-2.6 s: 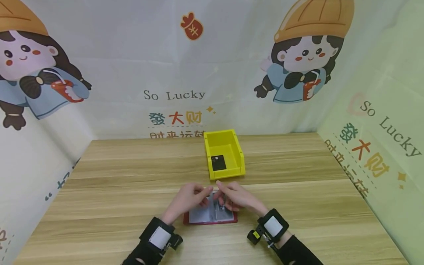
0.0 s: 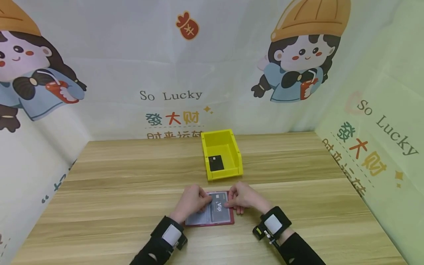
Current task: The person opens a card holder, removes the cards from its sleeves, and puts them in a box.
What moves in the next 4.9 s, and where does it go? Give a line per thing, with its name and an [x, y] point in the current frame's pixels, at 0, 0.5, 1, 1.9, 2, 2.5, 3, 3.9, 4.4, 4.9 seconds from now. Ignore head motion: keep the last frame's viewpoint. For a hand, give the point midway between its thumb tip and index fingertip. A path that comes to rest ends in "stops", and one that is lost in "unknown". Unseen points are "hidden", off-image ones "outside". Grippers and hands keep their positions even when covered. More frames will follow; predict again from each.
black VIP card: [220, 207] [220, 207] [219, 207] [218, 207] [217, 207] [211, 208] [208, 208] [204, 206] [212, 201] [222, 196]
left hand: [206, 197] [206, 197] [205, 197] [204, 198] [204, 198] [198, 199] [195, 200] [193, 198] [200, 194] [205, 192]
right hand: [222, 200] [222, 200] [222, 199] [221, 199] [221, 199] [221, 199] [221, 199] [216, 198] [212, 196] [221, 192]

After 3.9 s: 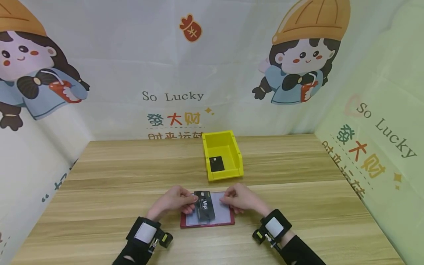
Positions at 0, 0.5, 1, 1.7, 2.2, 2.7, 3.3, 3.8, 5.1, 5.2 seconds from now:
black VIP card: [205, 206] [213, 201] [222, 196] [231, 184] [229, 172] [226, 164] [220, 158] [218, 158] [217, 164] [217, 164]
left hand: [194, 198] [201, 194] [206, 192] [210, 197] stops
right hand: [217, 198] [213, 196] [221, 193] [230, 181] [229, 171] [224, 163] [218, 157] [214, 158] stops

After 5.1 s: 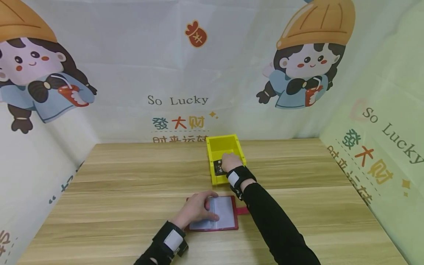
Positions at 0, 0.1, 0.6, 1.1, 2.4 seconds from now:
left hand: [213, 202] [213, 202] [213, 202] [213, 202] [193, 186]
right hand: [219, 161] [219, 162] [218, 162] [218, 162] [239, 162]

